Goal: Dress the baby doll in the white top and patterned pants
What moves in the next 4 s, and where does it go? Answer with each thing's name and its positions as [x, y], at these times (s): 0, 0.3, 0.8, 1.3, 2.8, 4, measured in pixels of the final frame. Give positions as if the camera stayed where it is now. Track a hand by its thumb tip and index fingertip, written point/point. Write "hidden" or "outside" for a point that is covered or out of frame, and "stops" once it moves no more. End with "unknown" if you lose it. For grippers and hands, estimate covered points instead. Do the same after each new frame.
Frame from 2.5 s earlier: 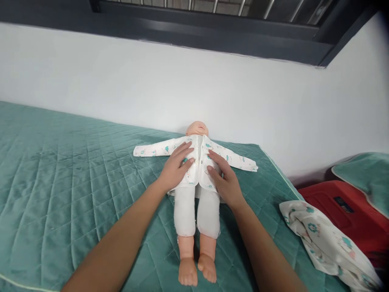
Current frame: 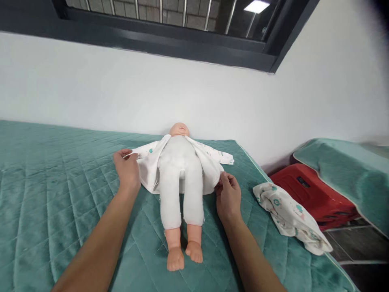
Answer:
white patterned baby top: [181, 161] [181, 161] [181, 161] [179, 164] [181, 264] [181, 264]
patterned baby pants: [291, 215] [291, 215] [291, 215] [277, 204] hidden hidden
left hand: [137, 154]/[130, 151] [158, 154]/[153, 152] [148, 157]/[148, 156] [142, 186]/[143, 179] unknown
right hand: [223, 171]/[221, 176] [228, 173]/[228, 177] [224, 176]/[223, 175] [281, 219]/[281, 202] unknown

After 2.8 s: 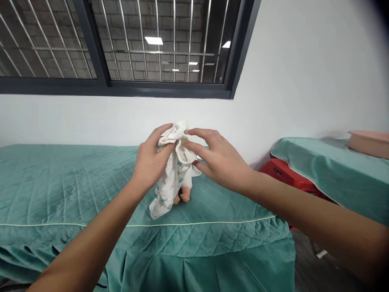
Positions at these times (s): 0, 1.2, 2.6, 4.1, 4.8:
patterned baby pants: [171, 166] [170, 170] [173, 188] [172, 189] [180, 200]
left hand: [173, 142]/[174, 126] [165, 142]/[160, 144] [183, 166]/[187, 165] [180, 173]/[182, 173] [188, 191]/[187, 192]
right hand: [197, 157]/[181, 147] [185, 129]/[195, 140] [181, 154]/[179, 159] [179, 172]/[174, 173] unknown

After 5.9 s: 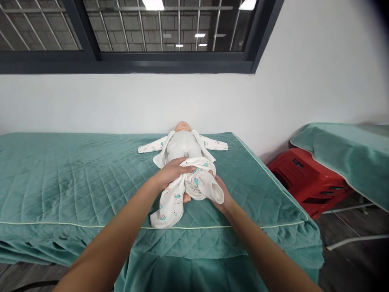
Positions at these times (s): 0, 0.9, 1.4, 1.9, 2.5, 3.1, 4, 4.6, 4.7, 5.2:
patterned baby pants: [186, 186] [185, 177] [184, 175] [182, 175] [183, 173] [183, 175] stops
left hand: [198, 168]/[198, 165] [188, 159]/[186, 155] [177, 164]/[174, 157] [172, 161]/[169, 155] [178, 162]/[176, 157] [174, 158]/[173, 159] [176, 162]/[178, 157] [175, 159]/[177, 160] [177, 163]/[179, 162] [171, 155]/[175, 157]
right hand: [208, 171]/[201, 170] [205, 162]/[203, 163] [204, 156]/[203, 158] [191, 153]/[189, 155] [185, 154]/[187, 154] [181, 155]/[182, 158] [180, 152]/[180, 155] [180, 157]/[177, 156] [180, 156]/[179, 155] [180, 172]/[172, 167]

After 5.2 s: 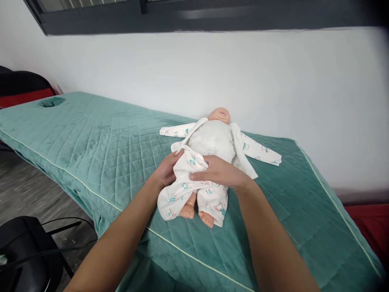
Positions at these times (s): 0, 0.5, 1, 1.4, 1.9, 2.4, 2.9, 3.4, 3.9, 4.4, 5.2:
patterned baby pants: [194, 183] [198, 179] [193, 183] [198, 178] [198, 181] [199, 192] [206, 212] [196, 213] [199, 210] [202, 210] [196, 190]
left hand: [188, 149]/[194, 153] [195, 169]/[194, 167] [190, 151]/[194, 154] [195, 163]/[199, 158] unknown
right hand: [192, 179]/[185, 167] [203, 155]/[196, 149] [191, 174]/[184, 162] [200, 162]/[195, 151] [193, 160]/[188, 156] [196, 169]/[194, 169] [203, 176]/[199, 175] [203, 180]/[200, 180] [202, 181]/[199, 182] [205, 180]/[200, 180] [200, 178]/[195, 172]

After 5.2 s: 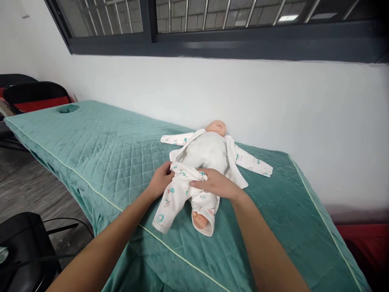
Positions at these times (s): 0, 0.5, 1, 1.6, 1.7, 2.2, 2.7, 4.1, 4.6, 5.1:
patterned baby pants: [188, 194] [193, 190] [195, 187] [195, 190] [196, 190] [192, 193] [194, 185] [197, 186] [201, 188] [200, 184]
left hand: [178, 171]/[178, 170] [180, 163]/[182, 161] [179, 165]/[181, 163] [178, 165]/[178, 164] [176, 163]/[178, 162] [203, 169]/[204, 168] [199, 152]/[195, 154] [186, 157]/[188, 155] [195, 158]/[198, 155] [192, 142]/[187, 145]
right hand: [191, 182]/[187, 177] [199, 172]/[194, 171] [207, 164]/[204, 160] [223, 160]/[223, 160] [220, 162]/[220, 163] [199, 178]/[206, 175] [207, 166]/[213, 173] [223, 169]/[226, 167] [227, 166]/[227, 167] [227, 161]/[227, 167]

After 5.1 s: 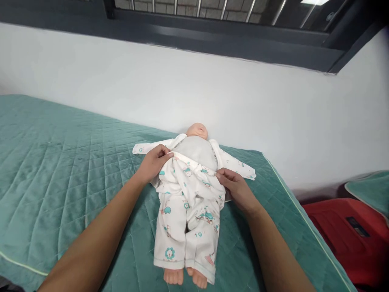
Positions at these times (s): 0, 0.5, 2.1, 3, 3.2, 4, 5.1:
left hand: [173, 153]/[168, 157] [172, 159]/[167, 163] [174, 167]/[177, 165] [177, 163]/[182, 161] [176, 168]/[183, 162] [181, 171]/[187, 168] [182, 165]/[184, 161]
right hand: [216, 174]/[217, 180] [214, 169]/[215, 173] [212, 177]/[209, 171] [214, 175]/[210, 174] [214, 176]/[211, 173] [212, 179]/[212, 174] [214, 175]/[207, 167]

